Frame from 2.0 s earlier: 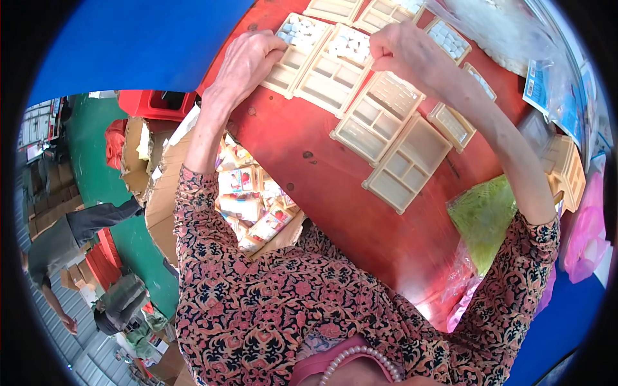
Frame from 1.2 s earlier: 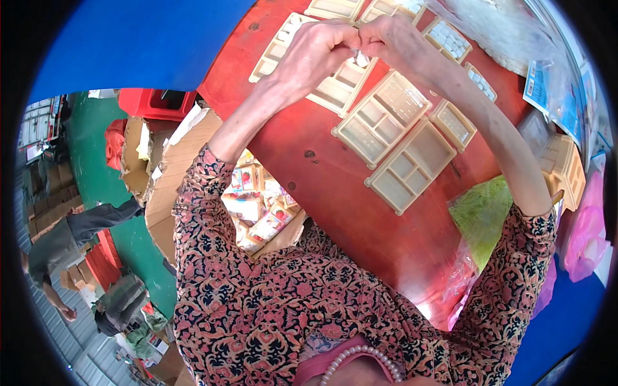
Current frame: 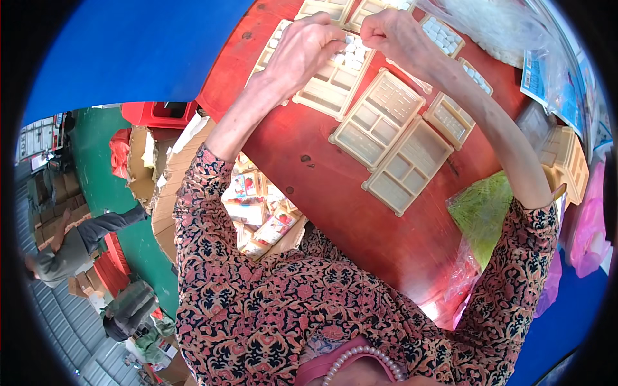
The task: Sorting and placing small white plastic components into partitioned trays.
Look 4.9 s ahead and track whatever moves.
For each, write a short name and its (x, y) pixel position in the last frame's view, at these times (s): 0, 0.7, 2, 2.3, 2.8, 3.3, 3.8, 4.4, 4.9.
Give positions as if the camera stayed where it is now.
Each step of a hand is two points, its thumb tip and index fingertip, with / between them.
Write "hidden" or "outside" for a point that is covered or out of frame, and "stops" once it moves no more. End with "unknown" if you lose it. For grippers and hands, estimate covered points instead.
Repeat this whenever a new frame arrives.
left hand: (336, 46)/(340, 40) (362, 108)/(363, 49) (345, 119)/(337, 69) (341, 120)/(334, 68) (335, 121)/(341, 69) (344, 120)/(339, 70) (348, 122)/(342, 70) (342, 117)/(335, 68) (350, 118)/(346, 68)
right hand: (369, 39)/(373, 38) outside outside (476, 0)/(476, 2) (473, 6)/(472, 3) outside (352, 52)/(348, 44) (348, 46)/(350, 45) (353, 31)/(351, 33)

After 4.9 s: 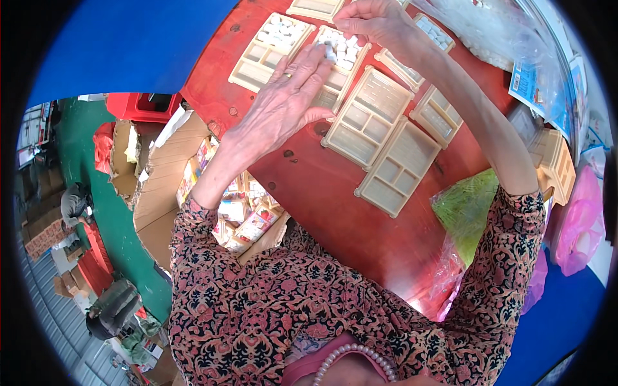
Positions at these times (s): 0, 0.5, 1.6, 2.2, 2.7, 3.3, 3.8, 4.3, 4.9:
handful of small white plastic pieces: hidden hidden hidden hidden hidden hidden hidden outside (297, 15)
left hand: (331, 117)/(329, 64) (332, 107)/(321, 65) (323, 89)/(321, 69) (341, 96)/(333, 43) (354, 102)/(352, 46) (345, 101)/(338, 41) (299, 66)/(280, 19) (302, 74)/(289, 30) (301, 78)/(290, 41)
right hand: (340, 25)/(337, 26) (326, 31)/(319, 32) (315, 27)/(312, 29) (362, 8)/(361, 11) outside outside outside unknown

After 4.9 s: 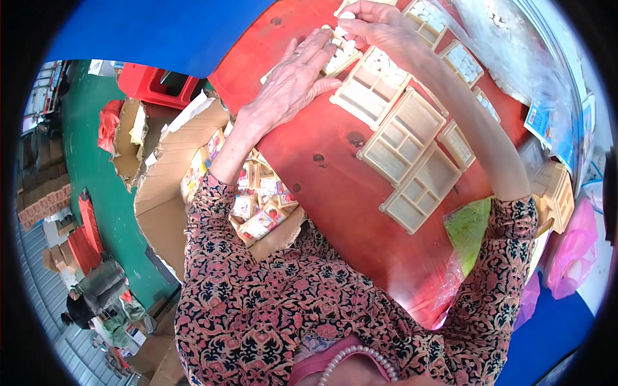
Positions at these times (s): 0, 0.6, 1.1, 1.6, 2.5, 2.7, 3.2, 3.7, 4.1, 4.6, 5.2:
beige partitioned tray: (312, 62) (313, 62) (316, 60) (318, 60) (318, 60) (314, 62) (316, 63) (318, 61) (326, 58) (316, 63) (316, 63)
handful of small white plastic pieces: (345, 23) (340, 21) (336, 21) (343, 19) (334, 23) (332, 24) (351, 18) (360, 18) (375, 24) (368, 25) (369, 26)
left hand: (341, 85)/(333, 47) (342, 82)/(334, 42) (344, 82)/(335, 47) (343, 81)/(332, 46) (339, 71)/(325, 36) (345, 72)/(334, 34) (346, 76)/(335, 27) (338, 70)/(324, 22) (339, 77)/(325, 29) (346, 84)/(338, 37) (324, 88)/(313, 41)
right hand: (341, 21)/(340, 21) (338, 20)/(339, 17) (337, 24)/(336, 22) (332, 26)/(333, 25) (340, 21)/(342, 20) (342, 30)/(333, 15) (350, 17)/(353, 17) (360, 13)/(365, 23) (376, 26)/(377, 30) (366, 25)/(373, 30) (369, 25)/(373, 35)

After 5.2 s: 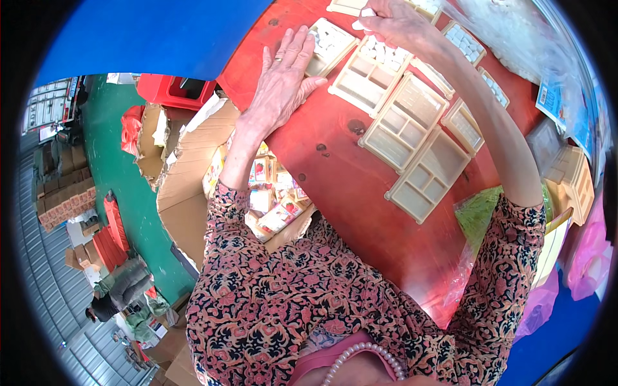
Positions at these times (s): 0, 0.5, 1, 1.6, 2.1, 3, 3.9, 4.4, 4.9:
handful of small white plastic pieces: (363, 18) (363, 19) (367, 17) (363, 21) (320, 8) (333, 1) (356, 2) outside hidden
right hand: (362, 16)/(369, 26) (361, 17)/(368, 26) (363, 18)/(367, 24) (358, 24)/(363, 28) (324, 9)/(328, 13) (331, 8)/(333, 9) (350, 8)/(351, 10) outside/(430, 4) outside

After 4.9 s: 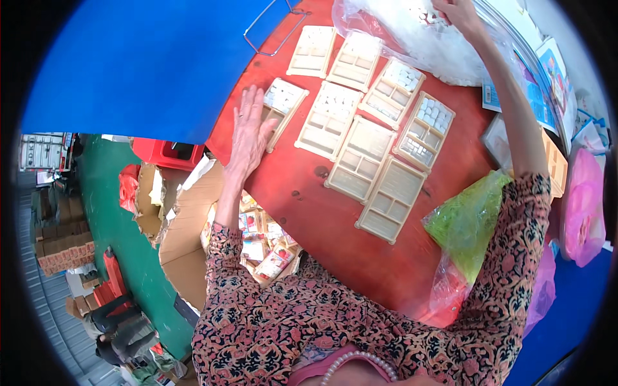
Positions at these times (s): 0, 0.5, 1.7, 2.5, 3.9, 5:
handful of small white plastic pieces: hidden hidden hidden (426, 9) (317, 32) (325, 21)
left hand: (278, 122)/(263, 92) (269, 133)/(250, 108) (275, 134)/(259, 105) (320, 65)/(300, 43) (325, 68)/(312, 47) (323, 67)/(307, 45)
right hand: outside/(437, 4) (420, 23)/(416, 14) (413, 7)/(406, 11) outside (321, 36)/(320, 25) (319, 29)/(324, 26)

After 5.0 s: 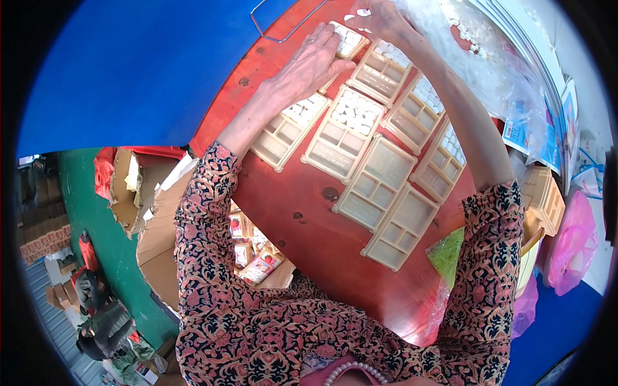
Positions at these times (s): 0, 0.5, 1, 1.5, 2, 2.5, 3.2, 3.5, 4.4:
handful of small white plastic pieces: (358, 14) (369, 17) (370, 17) (370, 15) (383, 18) (439, 73) (373, 139) (374, 148) (424, 164)
left hand: (351, 66)/(335, 36) (353, 62)/(342, 33) (354, 68)/(338, 32) (349, 68)/(338, 31) (366, 71)/(361, 34) (364, 99)/(362, 63) (365, 221)/(378, 187) (367, 222)/(377, 187) (395, 233)/(412, 201)
right hand: (349, 21)/(357, 19) (358, 21)/(363, 20) (372, 0)/(366, 10) (359, 15)/(369, 17) (364, 12)/(371, 21) (409, 47)/(409, 53) (386, 149)/(384, 134) (378, 159)/(379, 148) (502, 49)/(499, 38)

